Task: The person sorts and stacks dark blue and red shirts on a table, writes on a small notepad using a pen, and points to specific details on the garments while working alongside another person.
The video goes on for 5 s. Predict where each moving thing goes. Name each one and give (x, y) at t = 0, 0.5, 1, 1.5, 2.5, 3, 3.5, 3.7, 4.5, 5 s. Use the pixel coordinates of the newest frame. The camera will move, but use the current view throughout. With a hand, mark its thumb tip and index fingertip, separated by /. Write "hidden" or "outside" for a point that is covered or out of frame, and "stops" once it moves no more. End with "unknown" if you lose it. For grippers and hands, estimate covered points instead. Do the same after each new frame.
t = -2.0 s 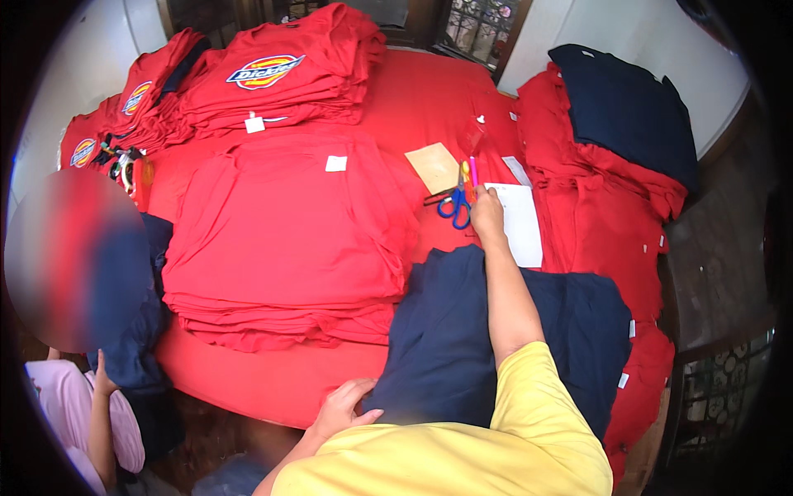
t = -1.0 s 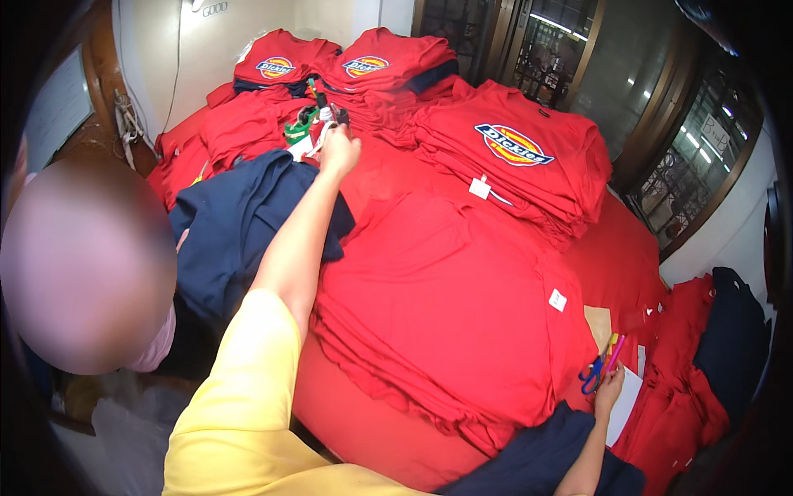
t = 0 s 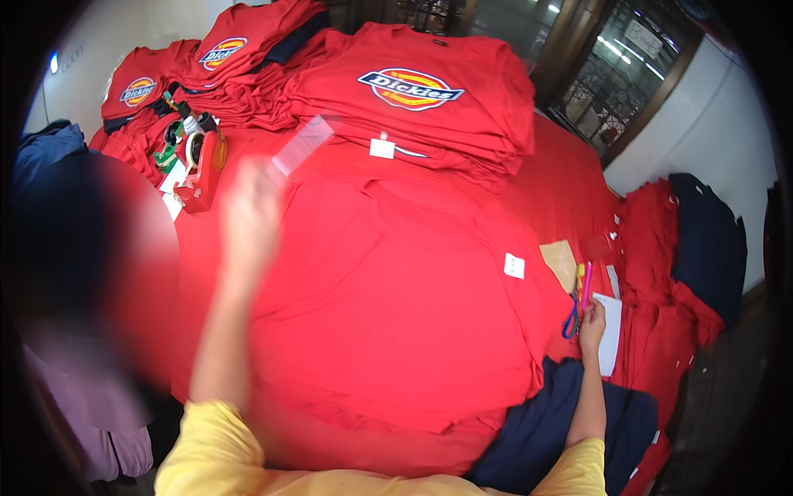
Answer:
clear ballpoint pen: (297, 149) (529, 328) (647, 337) (610, 314) (617, 313) (621, 319) (612, 317) stops
left hand: (274, 175)/(273, 174) (495, 343)/(494, 334) (462, 389)/(449, 379) (311, 390)/(301, 384) (326, 392)/(318, 387) (305, 389)/(300, 384) stops
right hand: (589, 310)/(591, 299) (588, 337)/(581, 316) (637, 325)/(619, 318) (608, 303)/(602, 306) (618, 298)/(609, 299) (616, 305)/(606, 311) (607, 303)/(597, 310) stops

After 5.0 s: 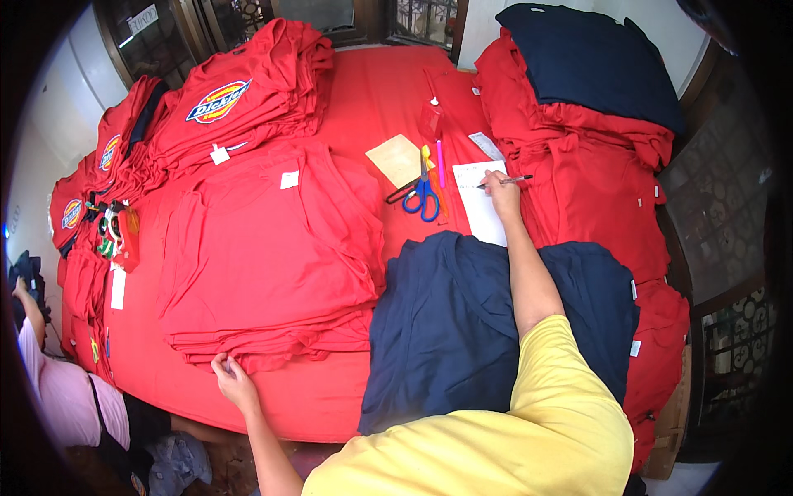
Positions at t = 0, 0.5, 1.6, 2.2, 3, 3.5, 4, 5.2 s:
clear ballpoint pen: (507, 181) (503, 182) (517, 174) (711, 303) (503, 416) (388, 407) (388, 303) (316, 165)
stack of plain red shirts with white tag: (273, 254) (273, 254) (273, 254) (273, 254) (273, 254) (273, 254) (273, 254) (250, 259)
left hand: (228, 358)/(225, 356) (228, 359)/(225, 357) (242, 352)/(236, 350) (424, 425)/(398, 407) (380, 399)/(380, 355) (369, 409)/(339, 358) (251, 366)/(212, 352) (224, 218)/(223, 204)
right hand: (489, 173)/(484, 184) (486, 173)/(482, 184) (506, 164)/(504, 169) (735, 288)/(690, 239) (470, 397)/(450, 406) (350, 417)/(356, 402) (365, 304)/(357, 288) (302, 177)/(308, 171)

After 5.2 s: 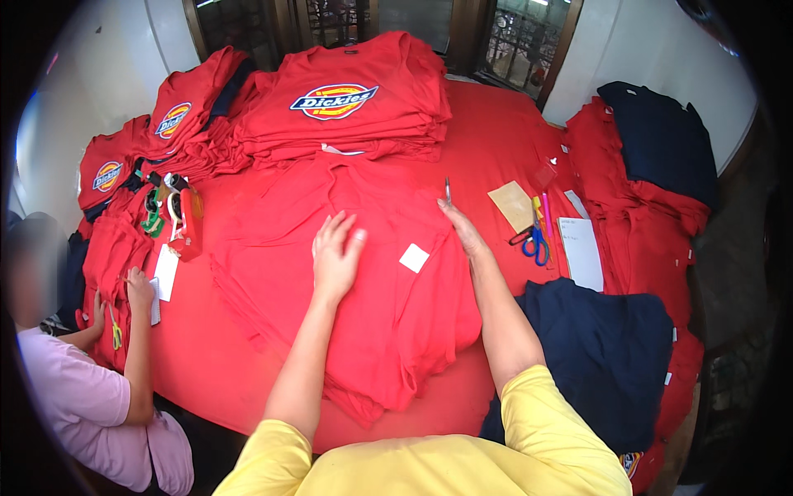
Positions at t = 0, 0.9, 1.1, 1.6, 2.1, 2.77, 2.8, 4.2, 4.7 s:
clear ballpoint pen: (449, 196) (240, 328) (238, 331) (215, 341) (484, 206) hidden hidden (497, 235) (497, 235)
stack of plain red shirts with white tag: (353, 275) (330, 265) (330, 261) (318, 271) (362, 274) (336, 279) stops
left hand: (360, 232)/(348, 214) (274, 294)/(269, 287) (271, 300)/(264, 285) (241, 311)/(236, 293) (330, 226)/(338, 193) (386, 245)/(372, 215) (382, 264)/(366, 232) (299, 297)/(289, 292) (285, 276)/(276, 258)
right hand: (439, 205)/(434, 198) (259, 313)/(249, 287) (255, 316)/(247, 291) (232, 328)/(231, 314) (482, 218)/(490, 210) (481, 206)/(485, 187) (465, 203)/(469, 180) (320, 261)/(331, 269) (336, 223)/(304, 234)

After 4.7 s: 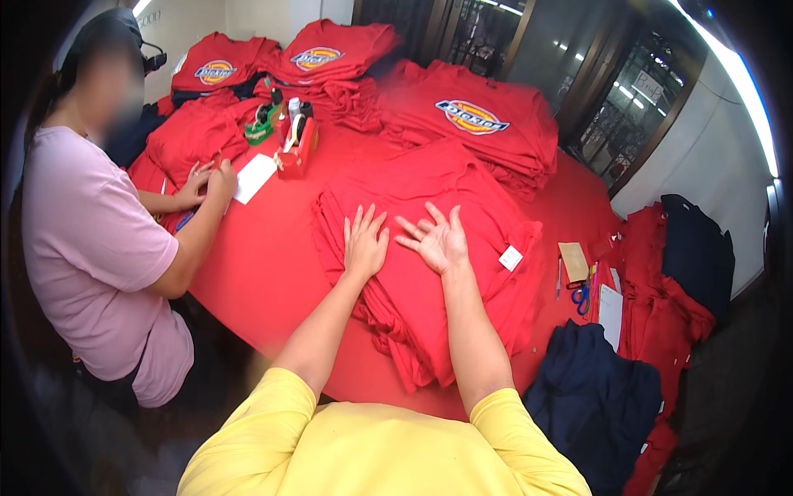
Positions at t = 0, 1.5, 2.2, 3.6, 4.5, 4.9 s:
left hand: (386, 232)/(382, 213) (259, 241)/(249, 227) (262, 239)/(253, 228) (376, 320)/(368, 296) (370, 314)/(357, 286) (360, 308)/(344, 283)
right hand: (458, 208)/(424, 204) (283, 161)/(260, 181) (327, 177)/(303, 193) (476, 255)/(457, 259) (488, 283)/(479, 271) (487, 281)/(479, 270)

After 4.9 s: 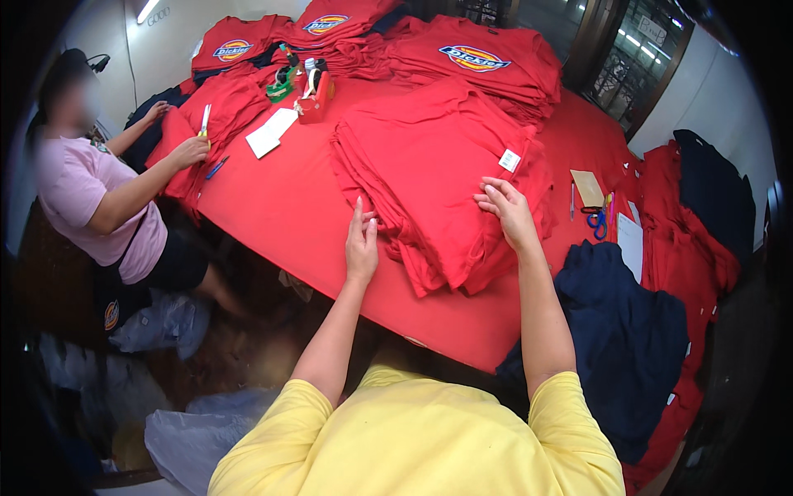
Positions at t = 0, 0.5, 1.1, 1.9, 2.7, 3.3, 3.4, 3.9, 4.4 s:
left hand: (373, 222)/(357, 199) (303, 198)/(296, 186) (226, 177)/(231, 173) (260, 179)/(262, 175) (427, 269)/(426, 262) (432, 277)/(436, 257) (434, 276)/(437, 257) (442, 269)/(440, 255) (442, 264)/(440, 253)
right hand: (489, 186)/(482, 179) (480, 204)/(476, 198) (479, 212)/(474, 207) (453, 282)/(462, 269) (472, 243)/(481, 242) (479, 234)/(468, 217) (466, 253)/(453, 242) (486, 225)/(481, 217) (475, 247)/(472, 240)

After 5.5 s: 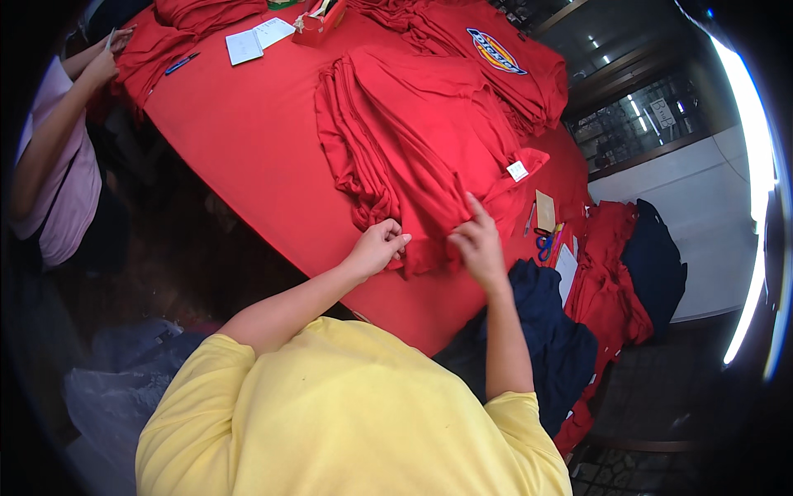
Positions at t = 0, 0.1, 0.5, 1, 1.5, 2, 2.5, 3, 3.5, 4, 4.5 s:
left hand: (410, 236)/(403, 241) (409, 237)/(401, 242) (433, 240)/(435, 235) (420, 242)/(420, 231) (477, 172)/(488, 166) (433, 196)/(451, 195) (442, 196)/(439, 193) (429, 204)/(441, 187) (429, 199)/(439, 196) (410, 208)/(437, 204) (410, 210)/(427, 207)
right hand: (458, 235)/(462, 232) (483, 220)/(479, 222) (478, 232)/(482, 223) (464, 241)/(468, 224) (440, 234)/(447, 230) (446, 229)/(451, 231) (456, 232)/(457, 228) (469, 216)/(470, 219) (501, 211)/(499, 203) (451, 233)/(463, 218) (463, 215)/(466, 211)

